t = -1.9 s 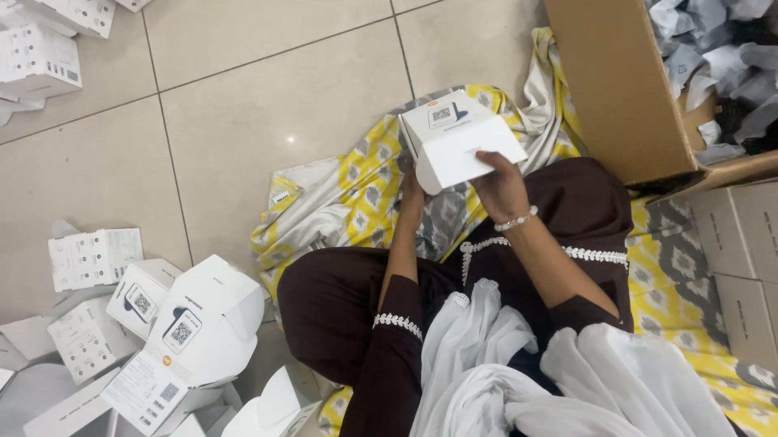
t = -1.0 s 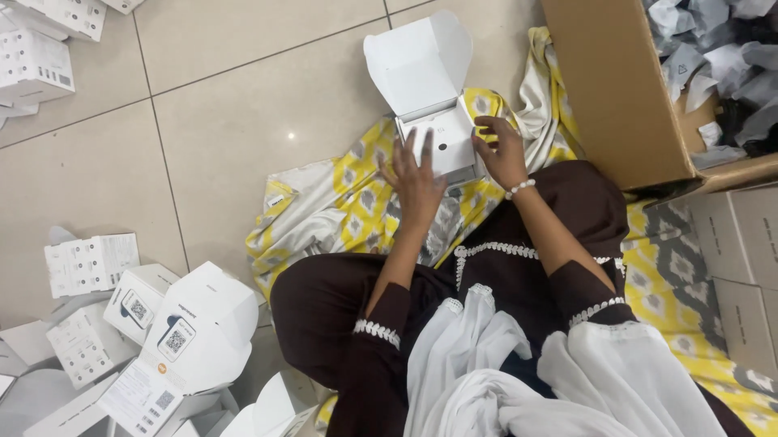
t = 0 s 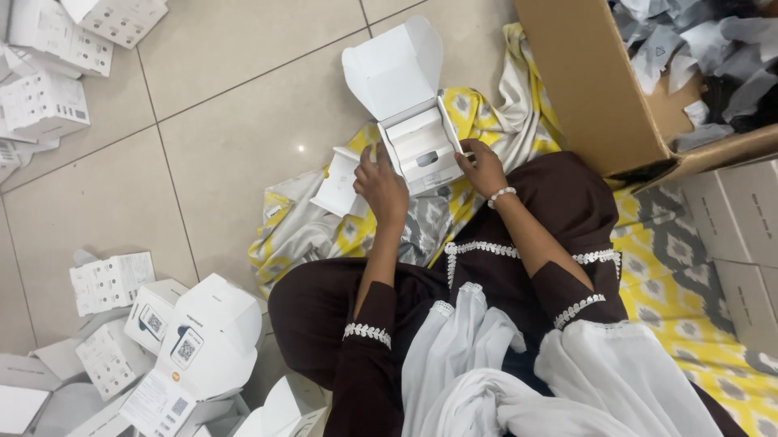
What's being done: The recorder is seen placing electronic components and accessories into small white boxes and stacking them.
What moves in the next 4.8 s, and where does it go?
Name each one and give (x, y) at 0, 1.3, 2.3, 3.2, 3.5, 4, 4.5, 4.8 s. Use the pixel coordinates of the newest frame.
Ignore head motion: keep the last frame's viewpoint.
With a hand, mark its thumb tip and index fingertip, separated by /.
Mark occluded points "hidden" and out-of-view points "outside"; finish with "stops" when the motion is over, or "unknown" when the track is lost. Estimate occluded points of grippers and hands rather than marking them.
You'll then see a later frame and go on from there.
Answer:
white Jio product box: (421, 146) (442, 238) stops
open white box with QR code: (188, 358) (188, 358) (99, 433) outside outside hidden hidden hidden
white box with QR code: (154, 316) (154, 316) (154, 316) (154, 316) (154, 316) (154, 316) (109, 346) (20, 410)
open white box with printed icons: hidden outside outside outside outside (85, 422) hidden hidden
left hand: (391, 176)/(375, 143) outside outside outside outside (149, 391)/(152, 407) (199, 306)/(181, 291) (142, 364)/(122, 367)
right hand: (457, 154)/(463, 144) (325, 250)/(317, 229) (156, 384)/(150, 385) (198, 388)/(207, 387) (196, 426)/(207, 417) (222, 373)/(222, 366) (297, 302)/(295, 297) (332, 267)/(329, 259)

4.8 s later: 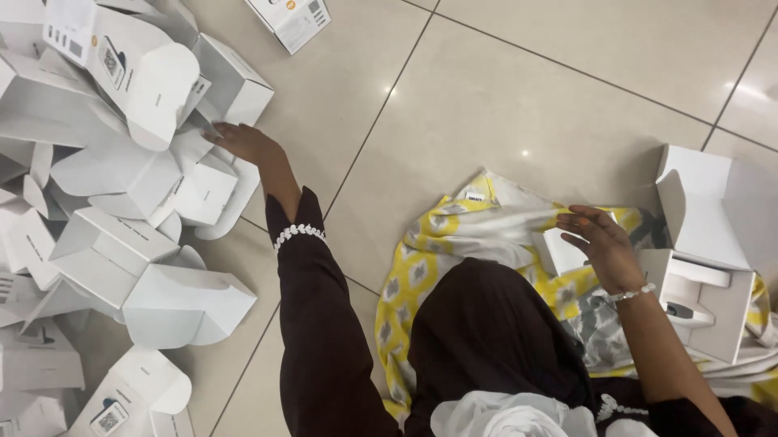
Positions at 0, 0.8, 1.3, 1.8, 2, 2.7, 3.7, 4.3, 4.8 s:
white Jio product box: (695, 303) (668, 239) (658, 201) (639, 192) (674, 209) (700, 229) stops
coiled black cable: hidden hidden hidden hidden hidden hidden (704, 246) (715, 232) (715, 232)
left hand: (253, 137)/(233, 122) (626, 230)/(623, 201) (601, 201)/(626, 161) (600, 199)/(594, 203) (637, 229)/(644, 215) outside (648, 241)/(657, 228) (756, 231)/(762, 227) outside
right hand: (582, 223)/(572, 212) (707, 255)/(709, 250) (662, 235)/(677, 224) (647, 217)/(645, 214) (667, 241)/(691, 219) outside (670, 250)/(682, 240) outside outside

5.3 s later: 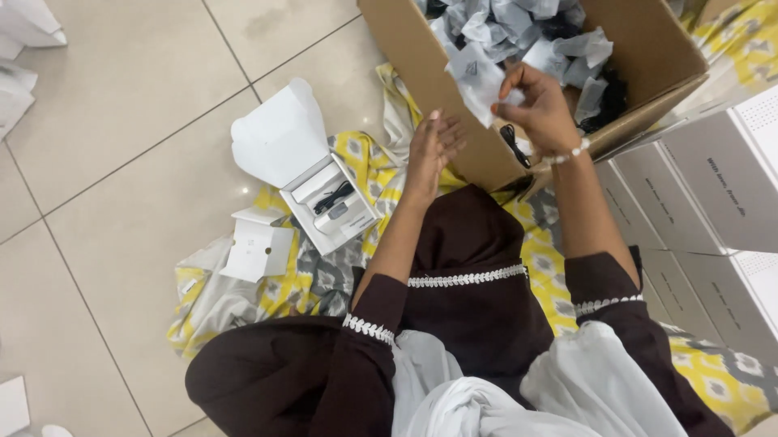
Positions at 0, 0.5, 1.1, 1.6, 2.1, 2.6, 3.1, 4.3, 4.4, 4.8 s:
white Jio product box: (328, 204) (328, 204) (328, 204) (328, 204) (337, 196) stops
white cardboard insert: (258, 246) (258, 246) (258, 246) (258, 246) (258, 246) (258, 246) (258, 246) (270, 227) (278, 216) (332, 199)
plastic-wrapped power adapter: (480, 83) (379, 196) (353, 234) (366, 210) (358, 210) (352, 212) (350, 195) (347, 188) (347, 188) hidden
left hand: (434, 116)/(443, 105) (385, 209)/(374, 179) (373, 237)/(366, 227) (363, 235)/(341, 215) (367, 228)/(346, 209) (340, 211)/(343, 211) (347, 203)/(349, 202) (295, 250)/(251, 227) (300, 246)/(257, 214) (340, 240)/(302, 180)
right hand: (493, 104)/(505, 96) (396, 169)/(376, 156) (379, 229)/(368, 211) (383, 221)/(373, 191) (377, 220)/(367, 192) (376, 220)/(362, 197) (370, 190)/(354, 179) (355, 185)/(345, 158) (348, 181)/(337, 151) (377, 214)/(344, 164)

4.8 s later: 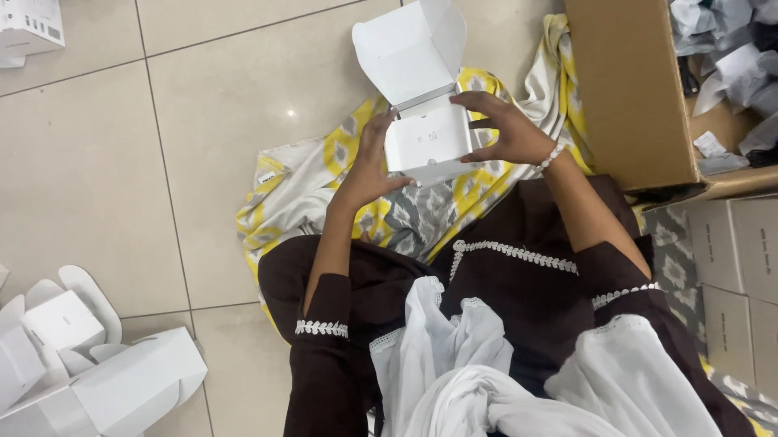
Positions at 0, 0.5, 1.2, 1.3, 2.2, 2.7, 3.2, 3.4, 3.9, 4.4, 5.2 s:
white Jio product box: (432, 136) (441, 138) (439, 139) (438, 139) (447, 150) (446, 139) (451, 127) (451, 128) (436, 141) (441, 138) (439, 107)
white cardboard insert: (429, 136) (441, 132) (435, 127) (434, 129) (444, 141) (444, 141) hidden hidden hidden hidden hidden
left hand: (415, 183)/(394, 108) (424, 165)/(398, 88) (422, 165)/(400, 102) (419, 160)/(399, 106) (426, 120)/(401, 102) (411, 131)/(400, 116) (431, 141)/(412, 112) (440, 152)/(413, 113) (414, 194)/(356, 144) (430, 208)/(424, 157) (407, 130)/(395, 97)
right hand: (465, 166)/(447, 101) (483, 151)/(467, 86) (477, 143)/(454, 90) (474, 133)/(452, 84) (469, 75)/(480, 67) (477, 122)/(476, 108) (474, 139)/(474, 114) (473, 146)/(479, 108) (491, 194)/(508, 107) (480, 204)/(468, 147) (487, 113)/(473, 87)

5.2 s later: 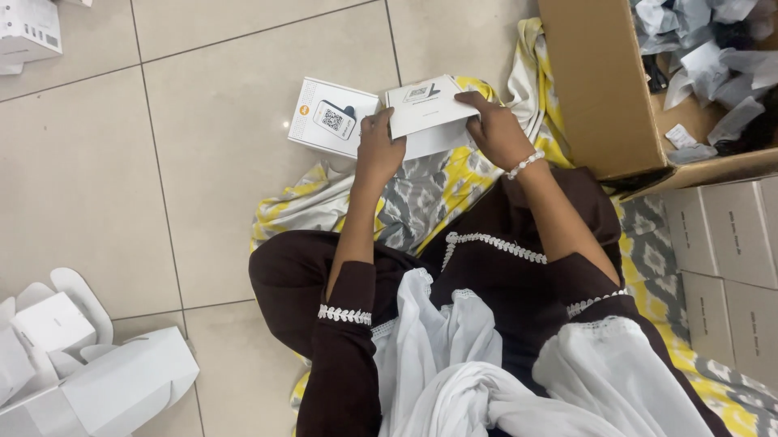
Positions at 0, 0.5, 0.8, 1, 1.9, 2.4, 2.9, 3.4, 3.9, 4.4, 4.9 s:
white Jio product box: (430, 115) (428, 118) (427, 114) (436, 88) (426, 109) (431, 149) (454, 97) (464, 137) (714, 372) outside outside
left hand: (401, 137)/(389, 106) (412, 148)/(385, 97) (422, 153)/(377, 103) (429, 161)/(408, 113) (378, 139)/(415, 132) (382, 154)/(413, 157) (427, 161)/(398, 110) (447, 188)/(412, 143) (659, 363)/(667, 299) outside outside
right hand: (474, 120)/(461, 95) (455, 144)/(458, 96) (456, 143)/(479, 90) (468, 138)/(477, 110) (453, 167)/(479, 109) (455, 171)/(471, 130) (487, 159)/(483, 140) (521, 172)/(523, 124) outside outside outside

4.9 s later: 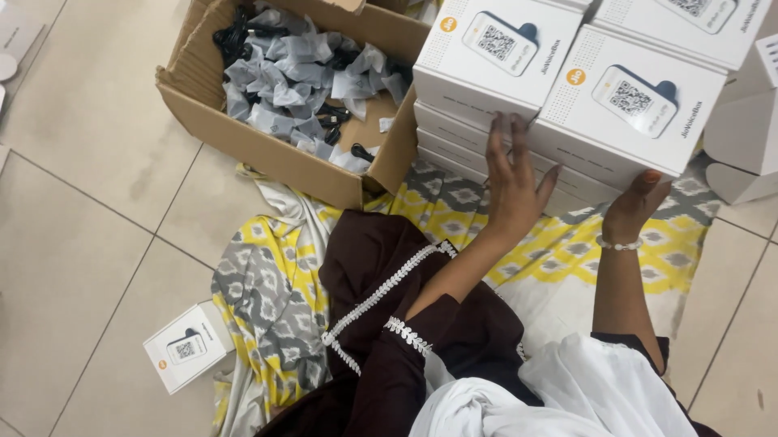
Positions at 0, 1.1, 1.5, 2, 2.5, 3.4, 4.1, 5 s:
white Jio product box: (188, 347) (193, 344) (196, 310) (265, 282) (247, 288) (241, 295) (243, 303) (219, 330)
white cardboard insert: hidden hidden hidden hidden hidden (223, 305) (210, 369) (196, 387)
left hand: (561, 168)/(513, 118) (219, 356)/(206, 366) (216, 344)/(209, 341) (260, 312)/(264, 313) (263, 313)/(263, 311) (279, 309)/(237, 294) (260, 358)/(226, 359) (243, 282)/(231, 269)
right hand: (655, 179)/(654, 146) (226, 326)/(220, 304) (237, 301)/(239, 268) (302, 280)/(323, 268) (260, 285)/(263, 259) (261, 263)/(257, 255) (274, 285)/(266, 272) (256, 272)/(251, 253)

